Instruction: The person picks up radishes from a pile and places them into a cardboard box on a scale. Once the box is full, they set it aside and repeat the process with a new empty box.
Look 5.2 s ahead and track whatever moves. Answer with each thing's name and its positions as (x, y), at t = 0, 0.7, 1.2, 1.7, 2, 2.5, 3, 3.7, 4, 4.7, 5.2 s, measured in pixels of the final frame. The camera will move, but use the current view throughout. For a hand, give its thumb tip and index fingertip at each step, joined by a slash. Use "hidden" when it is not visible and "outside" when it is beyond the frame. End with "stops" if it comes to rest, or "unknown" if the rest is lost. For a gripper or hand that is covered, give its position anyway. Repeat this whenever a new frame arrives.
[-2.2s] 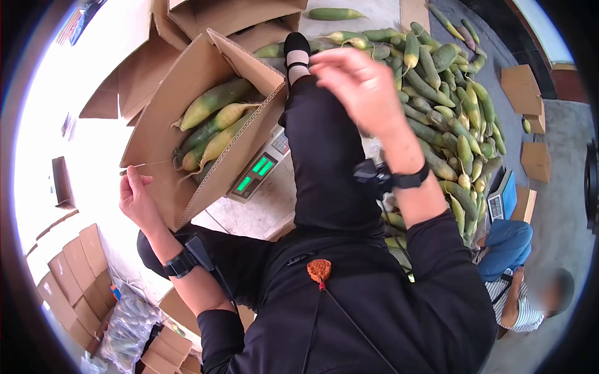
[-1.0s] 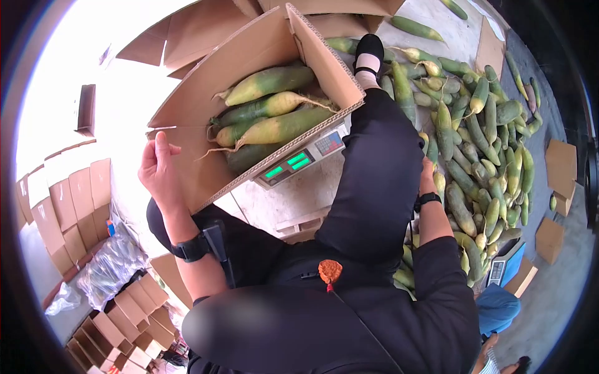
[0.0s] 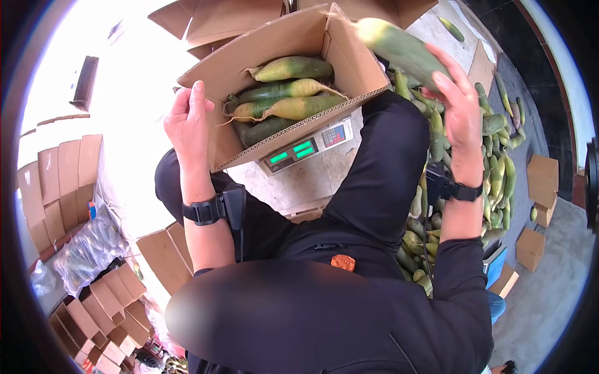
cardboard box: (167, 257) (167, 257) (167, 257) (167, 257) (167, 257) (167, 257) (183, 262) (147, 222) (69, 183) outside outside
green radish with pale end: (401, 51) (267, 91) stops
left hand: (200, 85)/(205, 92) (206, 81)/(210, 90) (207, 82)/(212, 90) (210, 83)/(214, 93) (218, 82)/(223, 105) (136, 134)/(140, 131) (194, 259)/(190, 259) (151, 254)/(152, 253) (78, 228)/(78, 223) unknown
right hand: (441, 72)/(431, 48) (352, 62)/(345, 52) (385, 62)/(378, 55) (383, 59)/(378, 54) (382, 58)/(376, 54) (373, 54)/(367, 51) (370, 54)/(366, 51) (373, 59)/(371, 52) (371, 60)/(369, 55) (369, 66)/(367, 60) (369, 65)/(367, 58)

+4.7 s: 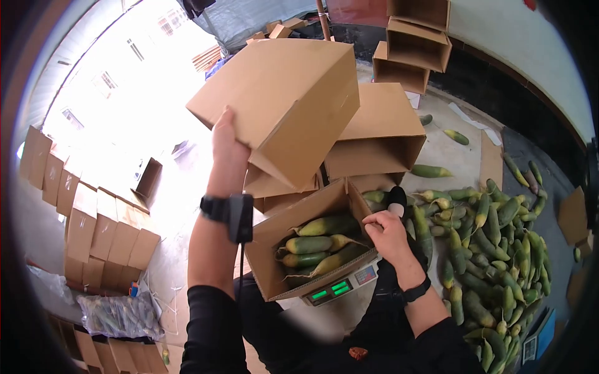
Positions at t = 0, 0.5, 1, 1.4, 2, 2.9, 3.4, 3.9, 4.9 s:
cardboard box: (314, 243) (314, 243) (310, 242) (316, 239) (309, 242) (189, 303) (235, 372) (243, 365) hidden
cardboard box: (279, 108) (295, 99) stops
left hand: (228, 105)/(236, 103) (276, 104)/(280, 102) (255, 249)/(238, 238) (264, 265)/(259, 270) (251, 264)/(249, 269) (165, 328)/(164, 328) outside outside (278, 96)/(287, 105)
right hand: (369, 228)/(368, 223) (368, 227)/(367, 222) (366, 220)/(367, 209) (367, 216)/(376, 204) (364, 217)/(373, 213) (218, 281)/(221, 276) (243, 356)/(247, 353) (218, 270)/(227, 272) (324, 252)/(325, 246)

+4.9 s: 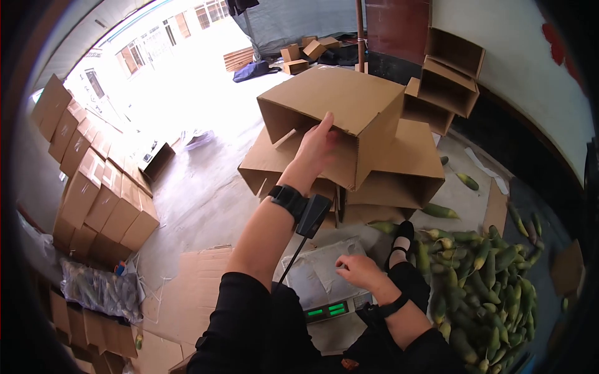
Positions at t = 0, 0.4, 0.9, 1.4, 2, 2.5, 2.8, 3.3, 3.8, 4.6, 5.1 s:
cardboard box: (332, 120) (332, 123) (277, 170) (296, 215) (320, 250) (328, 262) stops
long dark green radish: hidden hidden hidden hidden hidden outside outside outside outside outside (482, 278)
left hand: (329, 116)/(332, 126) (344, 121)/(345, 118) (246, 251)/(249, 241) (263, 302)/(267, 292) (290, 309)/(297, 303) (301, 306)/(305, 297) (310, 305)/(311, 297) (311, 306)/(309, 301) (312, 303)/(309, 298) (311, 303)/(306, 298) (312, 303)/(304, 300)
right hand: (338, 272)/(339, 266) (340, 272)/(340, 264) (386, 232)/(387, 226) (403, 220)/(399, 217) (396, 224)/(391, 223) (402, 231)/(401, 228) (435, 254)/(434, 251) (459, 357)/(461, 355) outside outside (496, 278)/(514, 264)

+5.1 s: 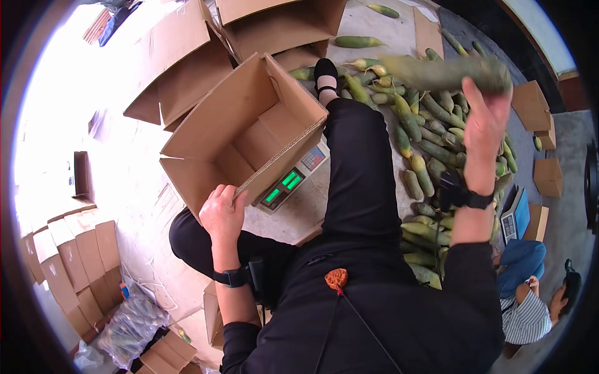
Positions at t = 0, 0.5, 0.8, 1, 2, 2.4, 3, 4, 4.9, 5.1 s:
long dark green radish: (447, 73) (241, 154) hidden hidden hidden hidden hidden (256, 169) stops
plump light green radish: hidden (446, 264) (446, 264) (446, 264) (446, 264) (446, 264) (449, 257) (292, 95) (283, 144) (283, 144)
right hand: (465, 82)/(483, 64) (240, 165)/(236, 141) (283, 138)/(281, 122) (415, 140)/(416, 132) (381, 251)/(381, 249) (387, 248)/(387, 248) (442, 261)/(449, 250) (308, 99)/(315, 73) (424, 210)/(426, 208) (409, 257)/(412, 248)

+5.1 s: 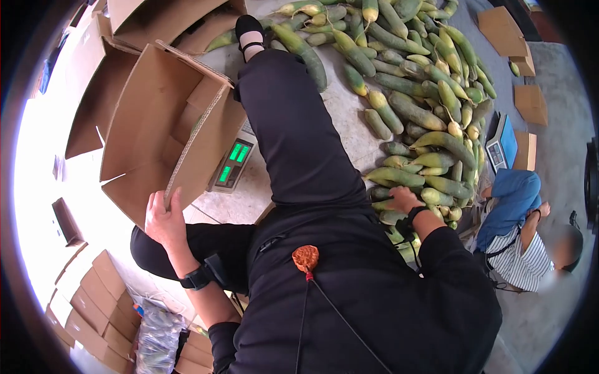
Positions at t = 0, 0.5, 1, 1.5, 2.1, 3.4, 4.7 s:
long olive green radish: (395, 218) (421, 221) (406, 184) (327, 2) (150, 151) (175, 149) (175, 149)
curved green radish: hidden hidden hidden hidden (401, 178) (401, 178) (107, 77)
right hand: (387, 206)/(390, 195) (383, 217)/(380, 211) (406, 166)/(408, 150) (394, 1)/outside (144, 140)/(142, 115) (374, 181)/(373, 179) (101, 105)/(96, 69)

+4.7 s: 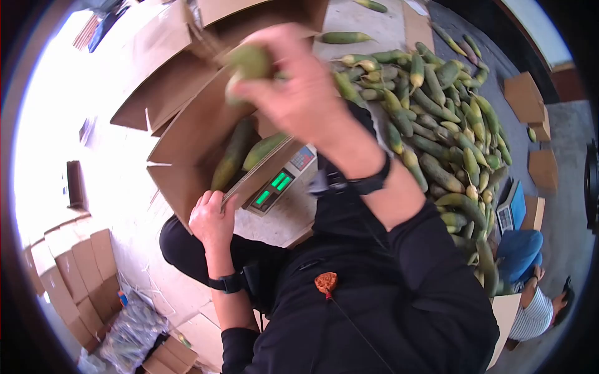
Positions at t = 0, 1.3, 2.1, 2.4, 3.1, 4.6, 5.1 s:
curved green radish: (247, 67) (247, 137) stops
green and yellow radish: hidden (460, 231) (446, 229) (441, 223) (424, 120) (269, 121) (269, 121)
right hand: (239, 88)/(251, 55) (402, 165)/(404, 162) (414, 221)/(414, 217) (415, 204)/(413, 202) (448, 119)/(444, 114) (394, 161)/(396, 156) (372, 194)/(389, 186)

